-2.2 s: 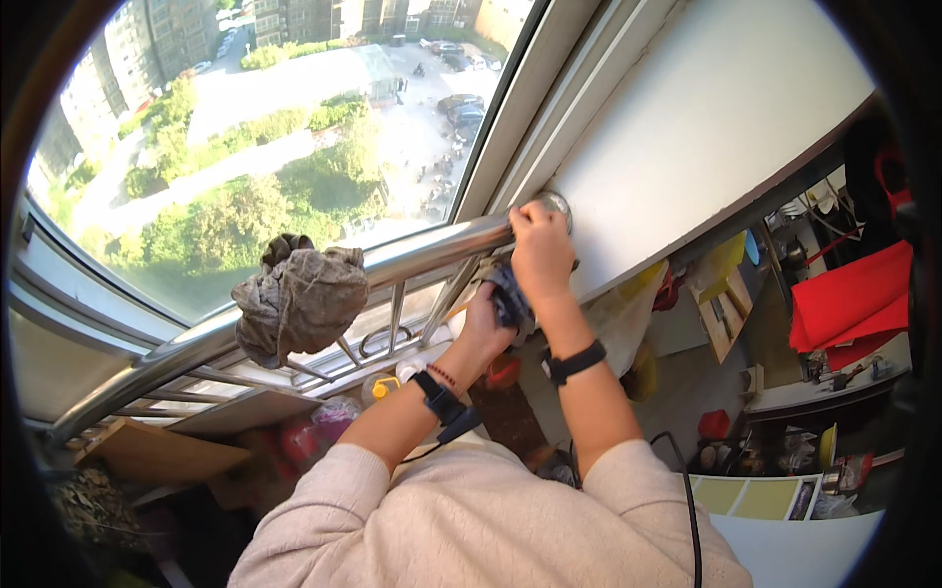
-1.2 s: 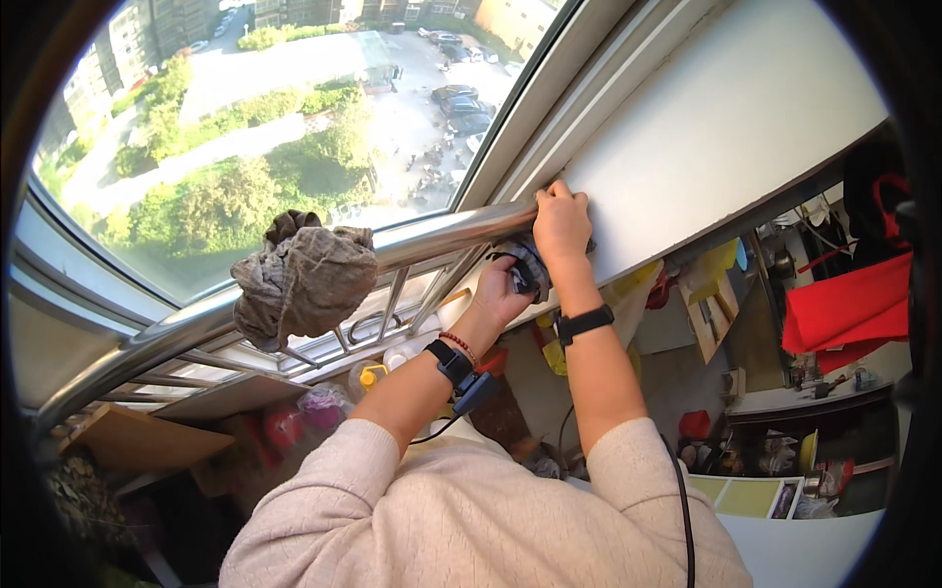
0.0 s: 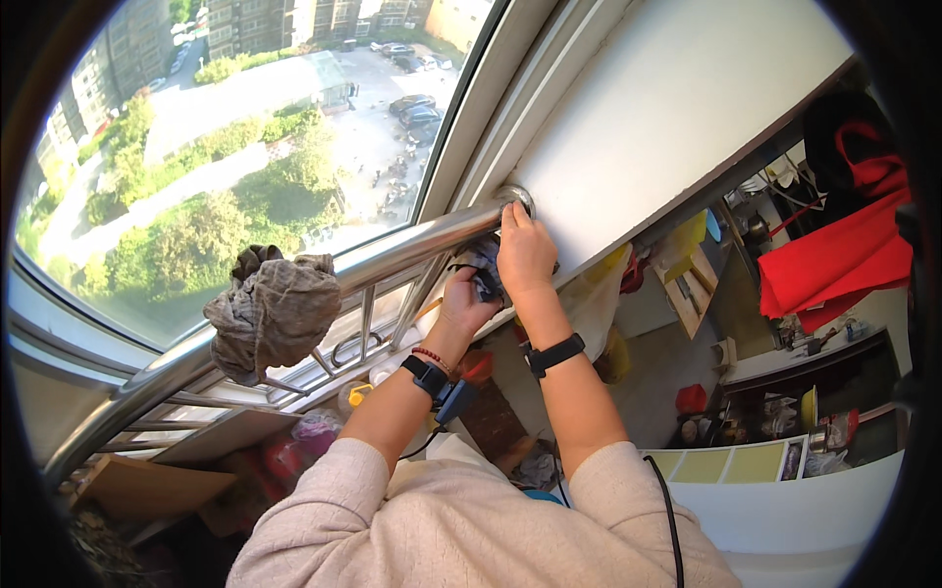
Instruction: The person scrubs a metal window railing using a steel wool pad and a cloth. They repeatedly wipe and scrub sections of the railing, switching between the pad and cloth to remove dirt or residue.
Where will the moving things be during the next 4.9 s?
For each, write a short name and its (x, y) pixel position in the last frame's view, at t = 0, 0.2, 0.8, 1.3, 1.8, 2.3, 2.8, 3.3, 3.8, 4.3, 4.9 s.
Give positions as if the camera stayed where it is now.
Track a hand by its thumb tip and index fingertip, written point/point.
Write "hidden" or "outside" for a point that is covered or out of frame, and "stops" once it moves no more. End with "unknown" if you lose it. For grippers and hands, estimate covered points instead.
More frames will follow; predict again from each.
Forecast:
steel wool pad: hidden hidden (507, 246) (481, 248) (474, 243) (491, 243) (524, 259) (541, 260) (568, 258) (606, 261) (618, 267)
blue-grey cleaning cloth: (481, 270) (484, 273) (466, 280) (444, 291) (442, 280) (458, 278) (481, 291) (382, 235) (454, 211) (485, 224) (455, 221)
left hand: (476, 260)/(492, 248) (474, 259)/(491, 247) (459, 275)/(477, 264) (446, 284)/(470, 278) (452, 275)/(476, 270) (452, 274)/(473, 265) (484, 287)/(498, 273) (373, 268)/(386, 206) (475, 259)/(451, 195) (483, 251)/(494, 246) (457, 242)/(465, 214)
right hand: (509, 231)/(510, 209) (501, 213)/(501, 196) (514, 252)/(520, 233) (491, 229)/(494, 232) (475, 231)/(478, 234) (508, 213)/(510, 210) (543, 225)/(548, 219) (551, 235)/(551, 221) (574, 236)/(574, 220) (617, 245)/(618, 229) (631, 251)/(632, 237)

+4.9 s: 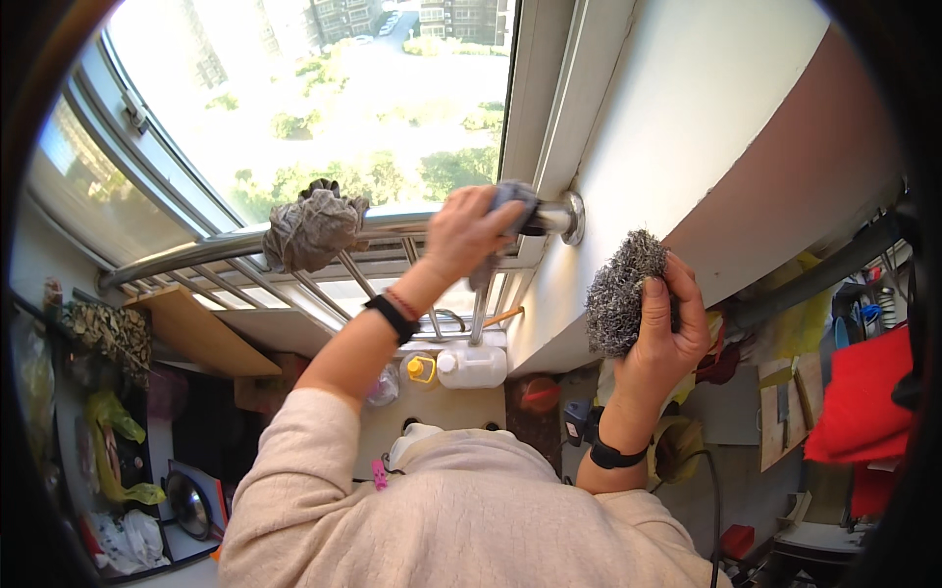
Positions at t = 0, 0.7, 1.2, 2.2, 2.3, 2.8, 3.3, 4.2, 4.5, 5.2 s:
steel wool pad: (623, 294) (621, 301) (644, 306) (638, 307) (633, 306) (633, 292) (621, 279) (645, 310) (654, 320) (603, 314)
blue-grey cleaning cloth: (509, 213) (480, 213) (571, 207) (574, 209) (573, 207) (567, 212) (578, 221) (554, 251) (507, 208) (532, 203)
left hand: (510, 236)/(517, 207) (476, 232)/(487, 211) (570, 215)/(565, 187) (561, 210)/(572, 194) (561, 210)/(573, 193) (556, 206)/(557, 202) (564, 214)/(571, 209) (544, 272)/(562, 262) (512, 240)/(514, 202) (518, 245)/(525, 188)
right hand: (645, 279)/(654, 261) (648, 287)/(658, 270) (666, 294)/(677, 279) (658, 296)/(669, 281) (656, 295)/(666, 279) (654, 279)/(664, 263) (647, 266)/(655, 249) (671, 299)/(677, 281) (679, 306)/(685, 286) (622, 295)/(626, 274)

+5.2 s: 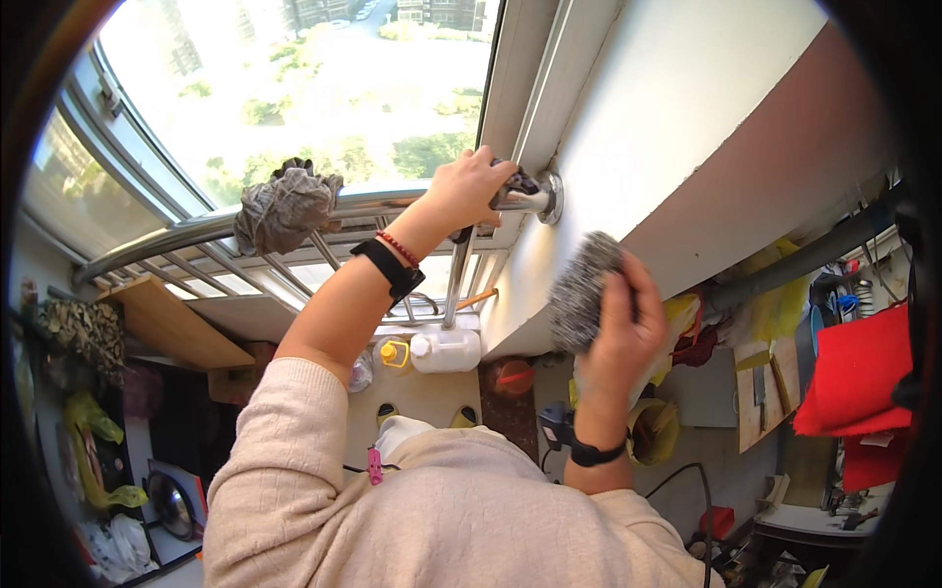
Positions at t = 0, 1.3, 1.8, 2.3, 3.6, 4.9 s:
steel wool pad: (584, 293) (510, 230) (499, 232) (485, 230) (520, 295) (525, 315)
blue-grey cleaning cloth: (509, 182) (480, 186) (484, 186) (479, 186) (434, 188) (488, 225)
left hand: (494, 225)/(502, 167) (458, 215)/(469, 175) (459, 214)/(469, 175) (457, 216)/(466, 174) (422, 227)/(447, 168) (505, 225)/(463, 202)
right hand: (603, 273)/(608, 252) (533, 209)/(535, 202) (525, 207)/(526, 203) (502, 206)/(503, 203) (537, 270)/(539, 266) (532, 297)/(534, 290)

